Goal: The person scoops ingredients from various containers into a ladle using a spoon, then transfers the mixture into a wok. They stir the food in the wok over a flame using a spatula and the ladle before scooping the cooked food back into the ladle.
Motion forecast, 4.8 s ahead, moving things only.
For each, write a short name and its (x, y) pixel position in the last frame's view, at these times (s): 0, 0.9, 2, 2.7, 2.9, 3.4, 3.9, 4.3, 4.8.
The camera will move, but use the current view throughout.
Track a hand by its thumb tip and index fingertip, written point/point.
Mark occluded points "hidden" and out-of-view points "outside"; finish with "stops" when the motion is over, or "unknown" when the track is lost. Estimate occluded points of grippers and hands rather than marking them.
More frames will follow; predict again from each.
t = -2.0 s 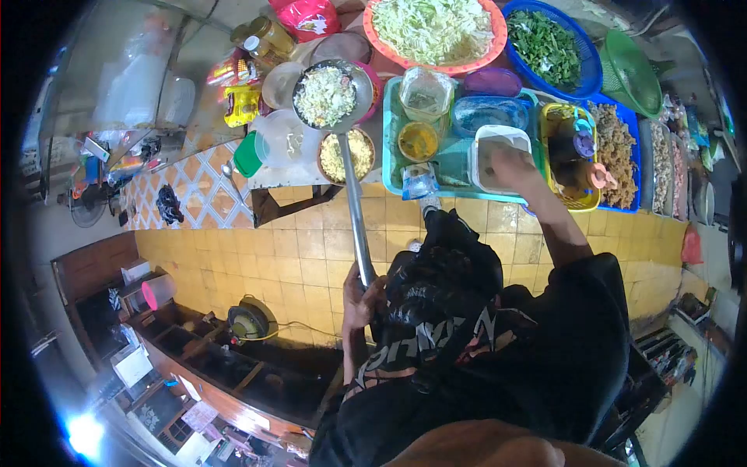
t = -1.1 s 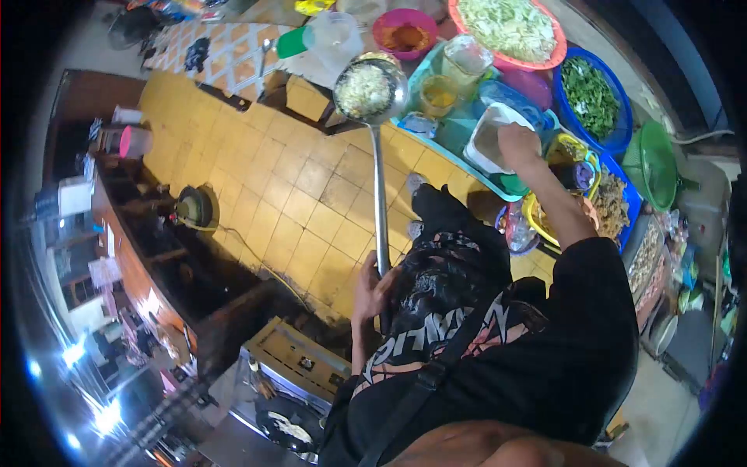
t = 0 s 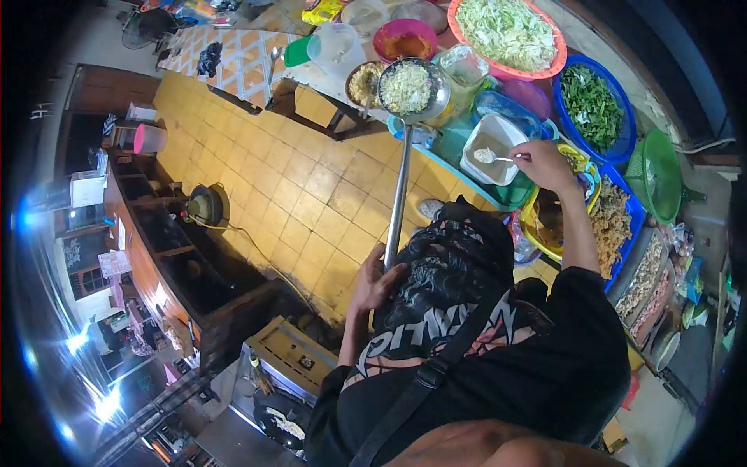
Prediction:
long-handled steel ladle: (413, 90) (420, 91) (448, 100) (439, 100) (442, 100) (442, 101) (450, 100) (470, 90) (555, 122)
small seasoning spoon: (493, 158) (488, 159) hidden (492, 164) (493, 167) (502, 136) (514, 114) (509, 129) (503, 146)
left hand: (403, 262)/(397, 254) (408, 259)/(402, 248) (411, 262)/(407, 249) (408, 261)/(405, 248) (410, 261)/(405, 249) (406, 268)/(402, 255) (408, 271)/(407, 256) (414, 263)/(413, 249) (447, 255)/(448, 240)
right hand: (518, 158)/(514, 153) (503, 156)/(499, 153) (509, 137)/(510, 137) (518, 164)/(515, 162) (519, 167)/(515, 163) (534, 141)/(530, 136) (542, 114)/(540, 113) (523, 191)/(531, 176) (568, 211)/(595, 221)

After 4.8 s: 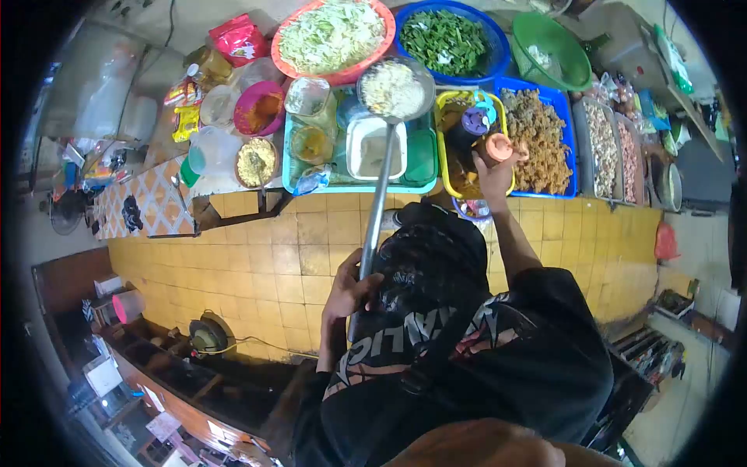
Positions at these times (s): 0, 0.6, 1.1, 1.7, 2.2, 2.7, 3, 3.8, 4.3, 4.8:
long-handled steel ladle: (396, 90) (402, 98) (400, 97) (418, 98) (409, 93) (394, 94) (364, 101) (377, 121) (428, 114) (525, 87)
small seasoning spoon: (362, 148) (369, 169) (369, 169) hidden hidden hidden hidden hidden hidden hidden
sauce bottle with orange cap: (497, 149) (455, 106) (452, 87) (465, 108) (499, 159) stops
sauce bottle with purple cap: (474, 121) (474, 121) (474, 121) (474, 121) (474, 121) (472, 117) (464, 105) (426, 95) (482, 126) (479, 133)
left hand: (379, 271)/(375, 257) (383, 281)/(381, 261) (382, 282)/(378, 260) (382, 280)/(382, 257) (383, 266)/(381, 250) (382, 271)/(377, 255) (380, 277)/(374, 262) (391, 295)/(385, 273) (423, 296)/(420, 280) (504, 265)/(499, 252)
right hand: (478, 150)/(510, 139) (470, 117)/(446, 95) (473, 92)/(450, 73) (480, 113)/(469, 86) (491, 163)/(505, 154) (452, 112)/(488, 107) (446, 112)/(467, 95) (443, 97)/(424, 70) (484, 145)/(485, 109) (606, 176)/(607, 176)

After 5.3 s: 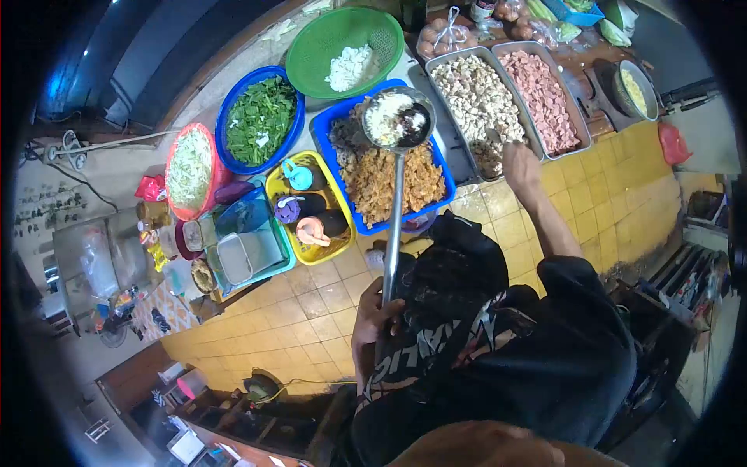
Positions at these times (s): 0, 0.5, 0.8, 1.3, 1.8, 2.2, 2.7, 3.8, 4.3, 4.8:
long-handled steel ladle: (397, 119) (420, 131) (417, 132) (425, 130) (437, 122) (426, 120) (438, 126) (424, 119) (422, 124) (440, 121)
metal serving spoon: (494, 138) (478, 156) (479, 151) (481, 143) (493, 135) (488, 139) (480, 148) hidden (488, 153) (484, 141)
left hand: (401, 298)/(399, 283) (398, 294)/(395, 279) (393, 290)/(389, 280) (396, 282)/(392, 273) (402, 276)/(400, 264) (398, 272)/(396, 262) (394, 278)/(395, 267) (389, 271)/(388, 260) (386, 271)/(387, 258) (401, 271)/(401, 259)
right hand: (510, 148)/(514, 152) (483, 157)/(485, 157) (484, 153)/(494, 157) (482, 142)/(479, 141) (503, 138)/(500, 134) (491, 154)/(495, 154) (483, 149)/(481, 143) (478, 151)/(483, 150) (497, 151)/(494, 143) (497, 150)/(494, 146)

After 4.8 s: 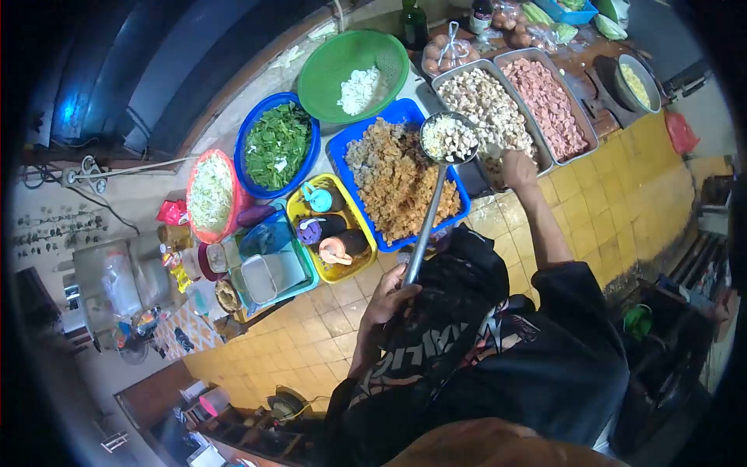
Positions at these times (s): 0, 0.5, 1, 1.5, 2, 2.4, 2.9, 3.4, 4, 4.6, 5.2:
long-handled steel ladle: (449, 139) (436, 130) (435, 153) (256, 324) (221, 367) (202, 341) (178, 303) (168, 292) (167, 298) stops
metal serving spoon: (494, 153) (513, 155) hidden hidden hidden hidden hidden hidden hidden hidden hidden
metal tablespoon: hidden hidden hidden hidden hidden hidden hidden (209, 273) (208, 279) (194, 275) (179, 281)
left hand: (420, 285)/(420, 274) (428, 278)/(424, 267) (410, 299)/(406, 295) (327, 398)/(330, 384) (299, 416)/(294, 408) (255, 392)/(253, 385) (213, 367)/(214, 362) (204, 357)/(204, 353) (202, 358)/(202, 351) (204, 361)/(205, 355) (209, 360)/(208, 351)
right hand: (507, 162)/(504, 158) (513, 156)/(512, 154) (501, 155)/(492, 148) (481, 163)/(488, 152) (229, 321)/(234, 316) (208, 281)/(210, 278) (216, 264)/(217, 261) (214, 271)/(213, 269) (212, 278)/(211, 276) (199, 275)/(199, 271) (181, 277)/(175, 275)

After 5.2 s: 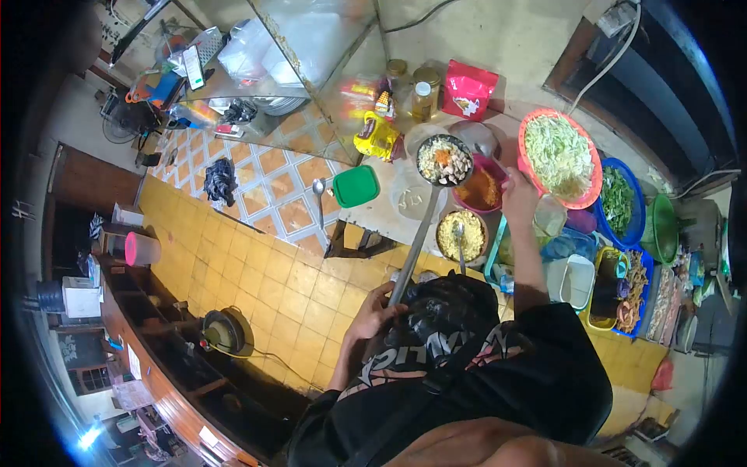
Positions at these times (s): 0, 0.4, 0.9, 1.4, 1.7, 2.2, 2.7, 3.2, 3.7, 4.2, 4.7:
long-handled steel ladle: (445, 161) (426, 157) (431, 162) (430, 160) (427, 161) (427, 159) (447, 165) (463, 173) (466, 172) (465, 171) (457, 167)
metal tablespoon: (490, 170) (479, 197) (475, 196) (478, 197) (473, 197) (480, 185) (479, 160) (482, 168) (485, 170) (481, 178) (497, 175)
right hand: (514, 178)/(510, 164) (492, 203)/(488, 195) (495, 205)/(492, 201) (491, 206)/(491, 199) (484, 212)/(487, 199) (498, 196)/(496, 188) (507, 163)/(506, 156) (496, 173)/(496, 165) (506, 174)/(504, 166) (510, 184)/(506, 179) (531, 189)/(527, 183)

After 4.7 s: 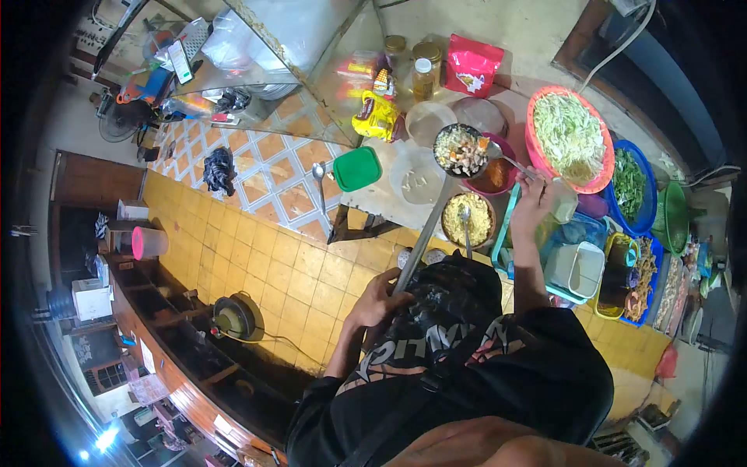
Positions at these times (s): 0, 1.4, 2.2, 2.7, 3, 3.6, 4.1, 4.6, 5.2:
long-handled steel ladle: (461, 151) (457, 146) (456, 143) (424, 141) (407, 158) (288, 430) outside outside outside
metal tablespoon: (504, 158) (470, 157) (480, 155) (486, 159) (492, 171) hidden hidden hidden hidden
left hand: (409, 294)/(408, 276) (407, 293)/(404, 273) (409, 290)/(406, 272) (426, 306)/(421, 286) (433, 325)/(426, 310) (395, 455)/(382, 444) outside outside outside
right hand: (541, 174)/(536, 168) (498, 165)/(497, 157) (516, 168)/(513, 159) (519, 163)/(517, 156) (509, 181)/(506, 173) (364, 380)/(355, 373) outside outside outside

